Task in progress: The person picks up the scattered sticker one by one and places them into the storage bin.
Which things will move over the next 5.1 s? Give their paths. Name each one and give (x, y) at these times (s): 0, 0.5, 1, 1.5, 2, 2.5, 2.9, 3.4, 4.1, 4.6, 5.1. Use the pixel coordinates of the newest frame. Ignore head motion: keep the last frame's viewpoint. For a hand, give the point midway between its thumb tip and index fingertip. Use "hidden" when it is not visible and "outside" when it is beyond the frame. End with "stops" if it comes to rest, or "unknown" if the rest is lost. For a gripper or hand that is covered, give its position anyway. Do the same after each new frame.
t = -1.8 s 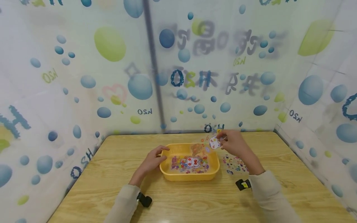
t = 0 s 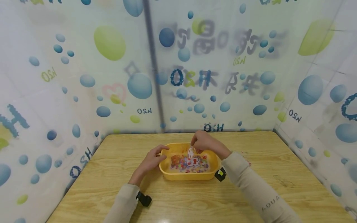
right hand: (189, 145) (195, 151) (197, 153) (198, 152) (199, 153) (199, 156) (199, 156) (199, 157) (208, 143) (226, 152) (241, 152)

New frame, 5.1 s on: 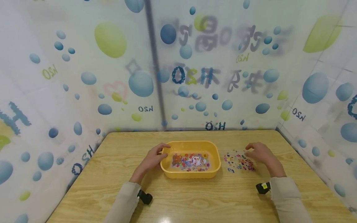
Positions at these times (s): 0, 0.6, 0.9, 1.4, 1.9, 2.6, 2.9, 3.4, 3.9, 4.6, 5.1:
clear sheet of tiny colorful stickers: (240, 160) (240, 160) (240, 160) (240, 158) (240, 158) (239, 153) (239, 151) (239, 147) (237, 144) (226, 145) (208, 149)
right hand: (243, 151) (244, 155) (243, 156) (243, 156) (246, 151) (243, 148) (243, 146) (243, 142) (241, 140) (230, 140) (210, 143)

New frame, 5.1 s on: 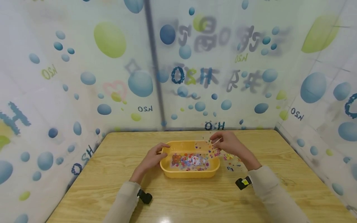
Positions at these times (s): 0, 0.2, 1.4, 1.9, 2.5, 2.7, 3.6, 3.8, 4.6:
clear sheet of tiny colorful stickers: (208, 149) (201, 151) (191, 161) stops
right hand: (209, 143) (202, 145) (194, 153) (195, 158) (195, 158) (196, 157) (224, 149) (234, 152) (240, 158)

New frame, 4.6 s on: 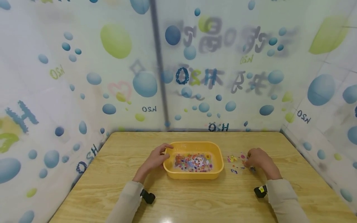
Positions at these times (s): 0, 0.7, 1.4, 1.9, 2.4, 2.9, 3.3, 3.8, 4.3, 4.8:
clear sheet of yellow, pink and blue stickers: (240, 164) (241, 164) (240, 161) (239, 159) (243, 150) (244, 145) (239, 144) (227, 143) (210, 147) (199, 154)
right hand: (244, 161) (244, 159) (244, 158) (244, 155) (248, 147) (250, 141) (246, 139) (232, 140) (213, 143) (199, 149)

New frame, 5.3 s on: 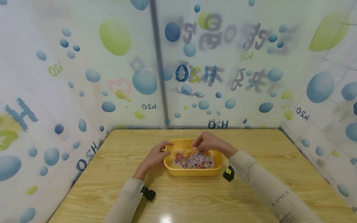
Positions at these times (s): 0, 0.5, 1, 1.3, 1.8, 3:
right hand: (192, 149) (197, 153) (199, 156) (199, 157) (199, 157) (205, 144)

